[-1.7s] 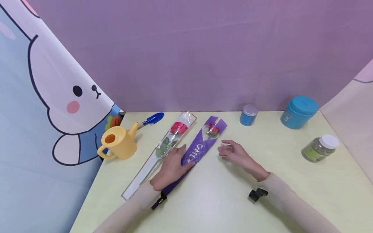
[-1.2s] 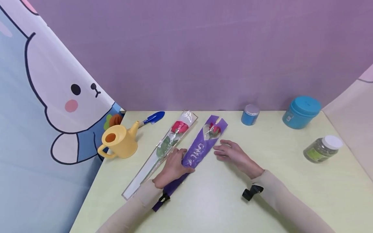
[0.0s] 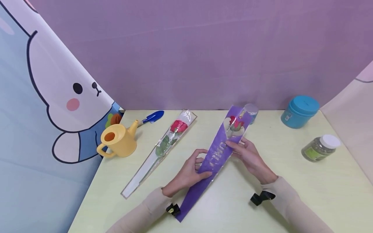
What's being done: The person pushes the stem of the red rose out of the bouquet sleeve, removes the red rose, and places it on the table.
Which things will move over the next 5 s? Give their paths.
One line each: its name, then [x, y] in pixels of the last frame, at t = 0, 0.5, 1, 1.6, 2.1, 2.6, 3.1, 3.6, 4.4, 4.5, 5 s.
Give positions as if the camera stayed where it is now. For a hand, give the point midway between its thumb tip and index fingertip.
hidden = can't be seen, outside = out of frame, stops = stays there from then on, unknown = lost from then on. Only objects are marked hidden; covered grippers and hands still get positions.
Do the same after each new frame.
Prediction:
purple bouquet sleeve: [214, 159] [222, 146] [232, 135] [230, 137] [223, 142] [219, 146] [219, 148] [227, 140] [224, 143] [224, 144] [221, 147]
small red rose with bare stem: [236, 124] [244, 111] [254, 97] [251, 97] [247, 93] [240, 90] [238, 92] [258, 78] [250, 80] [248, 81] [247, 86]
left hand: [210, 164] [210, 167] [210, 171] [209, 172] [210, 172] [211, 170] [211, 169] [211, 174] [213, 153] [213, 154] [212, 158]
right hand: [228, 139] [235, 127] [245, 113] [242, 115] [233, 123] [226, 128] [225, 132] [236, 119] [232, 121] stops

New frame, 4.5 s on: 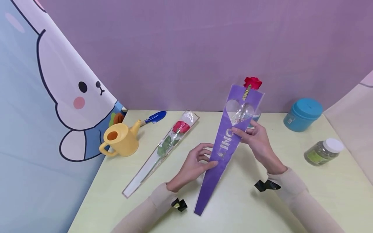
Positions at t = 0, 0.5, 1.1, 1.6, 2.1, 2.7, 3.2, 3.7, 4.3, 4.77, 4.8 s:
purple bouquet sleeve: [226, 146] [224, 149] [225, 152] [225, 152] [224, 156] [219, 160] [223, 159] [223, 156] [222, 158] [219, 159] [218, 159]
small red rose with bare stem: [252, 83] [251, 88] [254, 94] [254, 94] [250, 94] [242, 91] [256, 81] [262, 79] [259, 81] [252, 86] [251, 86]
left hand: [216, 155] [214, 159] [214, 164] [215, 164] [214, 163] [213, 162] [215, 168] [215, 163] [217, 150] [215, 152] [215, 152]
right hand: [234, 123] [235, 126] [243, 118] [243, 118] [237, 124] [229, 133] [238, 123] [240, 120] [238, 122] stops

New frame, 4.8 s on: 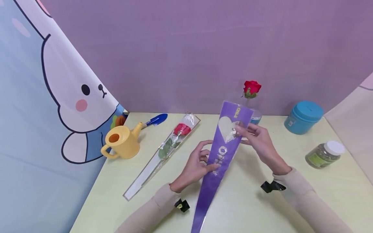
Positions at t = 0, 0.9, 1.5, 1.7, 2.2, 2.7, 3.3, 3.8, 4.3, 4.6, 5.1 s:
purple bouquet sleeve: [220, 161] [216, 167] [210, 169] [207, 168] [201, 169] [202, 171] [203, 172] [203, 173] [200, 175] stops
small red rose with bare stem: [252, 89] [256, 100] [294, 84] [328, 73] [301, 97] [273, 128] [271, 134] stops
clear and white bouquet sleeve: [157, 161] [157, 161] [157, 161] [157, 161] [157, 161] [157, 161] [157, 161] [157, 161] [167, 149] [160, 159] [159, 159]
left hand: [216, 154] [213, 163] [207, 165] [205, 165] [201, 162] [201, 161] [201, 161] [197, 160] [170, 144] [161, 142] [157, 144]
right hand: [237, 126] [249, 114] [281, 99] [308, 89] [298, 114] [277, 142] [276, 147] [264, 139] [216, 141] [192, 146] [182, 144]

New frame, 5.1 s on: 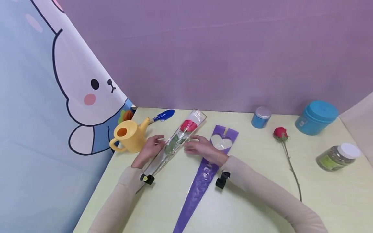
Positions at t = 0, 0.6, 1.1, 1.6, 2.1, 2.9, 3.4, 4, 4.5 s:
clear and white bouquet sleeve: [164, 155] [172, 156] [201, 155] [219, 157] [229, 140] [234, 135] [235, 137] [232, 141] [226, 144]
large red rose with leaves: [188, 126] [192, 122] [215, 117] [230, 116] [245, 102] [252, 98] [253, 102] [248, 102] [239, 101]
left hand: [163, 140] [173, 142] [198, 141] [214, 144] [217, 155] [220, 159] stops
right hand: [188, 141] [194, 139] [213, 134] [229, 135] [242, 120] [248, 113] [248, 116] [241, 124] [231, 132]

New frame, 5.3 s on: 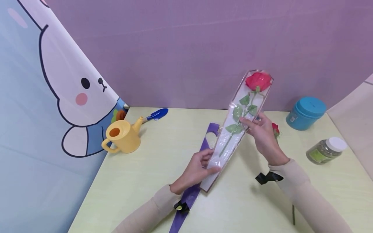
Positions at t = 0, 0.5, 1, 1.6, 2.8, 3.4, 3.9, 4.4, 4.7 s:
clear and white bouquet sleeve: [232, 134] [227, 140] [223, 145] [225, 148] [222, 153] [218, 155] [224, 150] [224, 156] [223, 159]
large red rose with leaves: [259, 82] [250, 89] [246, 95] [247, 101] [245, 100] [242, 95] [265, 83] [259, 86] [254, 89]
left hand: [219, 161] [217, 148] [218, 151] [218, 150] [218, 152] [216, 151] [219, 157] [216, 144] [217, 143]
right hand: [243, 111] [236, 120] [233, 125] [245, 115] [233, 126] [225, 132] [240, 116] [236, 119] [233, 122]

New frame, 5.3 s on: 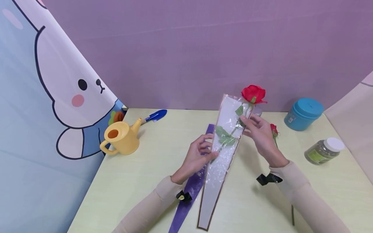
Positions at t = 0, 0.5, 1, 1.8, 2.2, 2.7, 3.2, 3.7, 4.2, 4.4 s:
clear and white bouquet sleeve: [222, 161] [222, 162] [222, 162] [219, 167] [219, 167] [223, 165] [222, 164] [219, 167] stops
large red rose with leaves: [254, 94] [254, 95] [256, 95] [244, 93] [246, 92] [259, 85] [266, 84] [261, 88] [263, 92] [262, 93]
right hand: [241, 116] [243, 116] [243, 116] [230, 127] [229, 129] [237, 123] [238, 119] [235, 124] [249, 110] [251, 110]

